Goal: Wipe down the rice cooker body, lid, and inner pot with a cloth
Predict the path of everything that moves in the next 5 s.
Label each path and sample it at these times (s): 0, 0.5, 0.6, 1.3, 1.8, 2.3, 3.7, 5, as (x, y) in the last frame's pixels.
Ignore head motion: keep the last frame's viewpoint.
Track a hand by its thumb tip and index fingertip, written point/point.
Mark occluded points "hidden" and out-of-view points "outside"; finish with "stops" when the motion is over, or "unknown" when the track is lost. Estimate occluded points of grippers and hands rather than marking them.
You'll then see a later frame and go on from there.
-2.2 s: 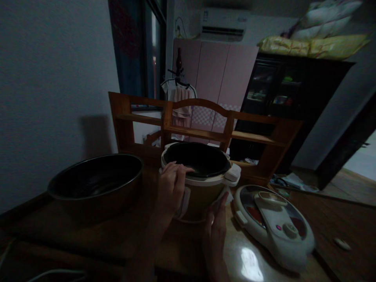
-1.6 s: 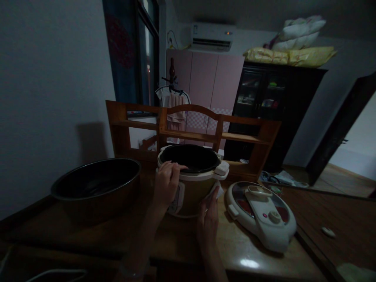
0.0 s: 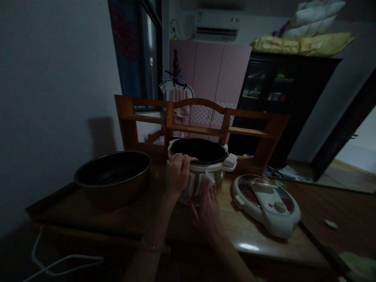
white wiping cloth: (206, 183) (201, 190) (199, 192) (222, 197) (222, 183) (222, 188) (198, 206) (224, 191)
right hand: (193, 199)/(207, 181) (192, 208)/(201, 188) (192, 211)/(199, 191) (213, 208)/(231, 192) (219, 183)/(229, 175) (212, 192)/(225, 183) (184, 211)/(200, 201) (215, 195)/(222, 182)

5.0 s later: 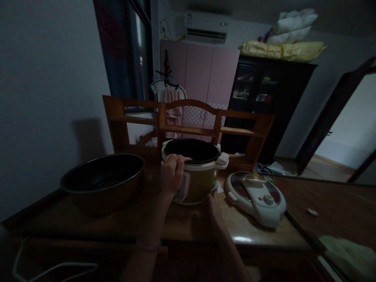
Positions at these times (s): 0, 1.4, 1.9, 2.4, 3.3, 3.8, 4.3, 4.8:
white wiping cloth: (217, 188) (194, 188) (192, 201) (191, 205) (202, 185) (197, 187) (196, 193) (205, 186)
right hand: (210, 192)/(216, 180) (190, 208)/(189, 188) (191, 219)/(188, 201) (200, 216)/(191, 210) (210, 192)/(200, 185) (200, 199)/(194, 190) (201, 205)/(193, 196) (211, 195)/(201, 189)

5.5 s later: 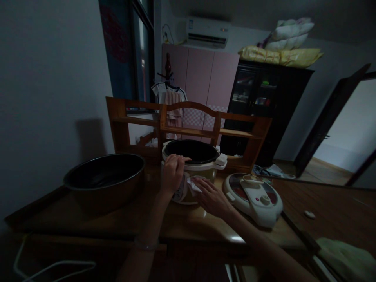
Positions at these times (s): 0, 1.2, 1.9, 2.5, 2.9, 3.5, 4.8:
white wiping cloth: (194, 186) (200, 178) (199, 186) (201, 189) (200, 177) (193, 189) (205, 190)
right hand: (198, 197)/(191, 189) (198, 193)/(198, 176) (198, 202)/(196, 185) (203, 202)/(200, 187) (198, 191)/(199, 173) (194, 204)/(188, 192) (201, 208)/(202, 189)

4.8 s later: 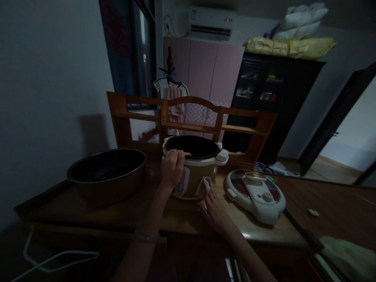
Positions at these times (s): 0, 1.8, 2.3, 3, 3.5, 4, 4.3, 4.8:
white wiping cloth: (205, 186) (204, 194) (213, 176) (210, 174) (205, 185) (200, 195) (200, 173) (194, 176)
right hand: (201, 203)/(203, 185) (202, 194)/(199, 183) (206, 182)/(216, 172) (200, 183)/(210, 169) unknown

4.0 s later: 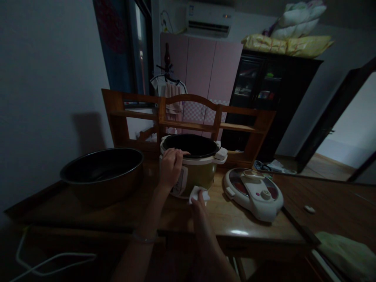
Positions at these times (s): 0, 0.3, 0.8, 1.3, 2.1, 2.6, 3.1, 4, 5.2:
white wiping cloth: (199, 194) (198, 172) (193, 175) (191, 184) (202, 171) (193, 180) (189, 191) (215, 174) (198, 177)
right hand: (194, 198)/(200, 186) (188, 189)/(196, 168) (186, 191)/(188, 174) (185, 200)/(186, 182) (193, 185)/(200, 167) (187, 200)/(189, 181) (189, 208)/(186, 194) (207, 195)/(214, 176) (188, 195)/(194, 176)

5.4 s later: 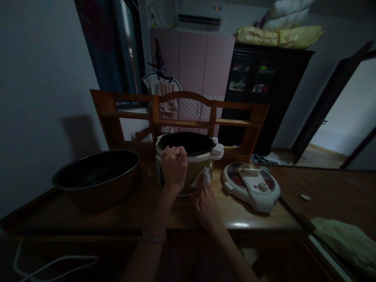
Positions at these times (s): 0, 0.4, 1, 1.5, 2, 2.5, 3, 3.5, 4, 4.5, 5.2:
white wiping cloth: (203, 179) (225, 179) (225, 181) (222, 182) (219, 180) (217, 181) (226, 168) (210, 149) (196, 154) (193, 175) (215, 168)
left hand: (182, 148)/(188, 155) (183, 148)/(187, 155) (172, 147)/(176, 156) (156, 143)/(169, 150) unknown
right hand: (194, 195)/(202, 177) (217, 189)/(226, 176) (218, 189)/(225, 178) (213, 191)/(223, 178) (212, 193)/(222, 178) (211, 194)/(219, 179) (217, 183)/(226, 166) (206, 165)/(203, 152) (193, 174)/(190, 155) (189, 191)/(187, 175) (208, 177)/(214, 166)

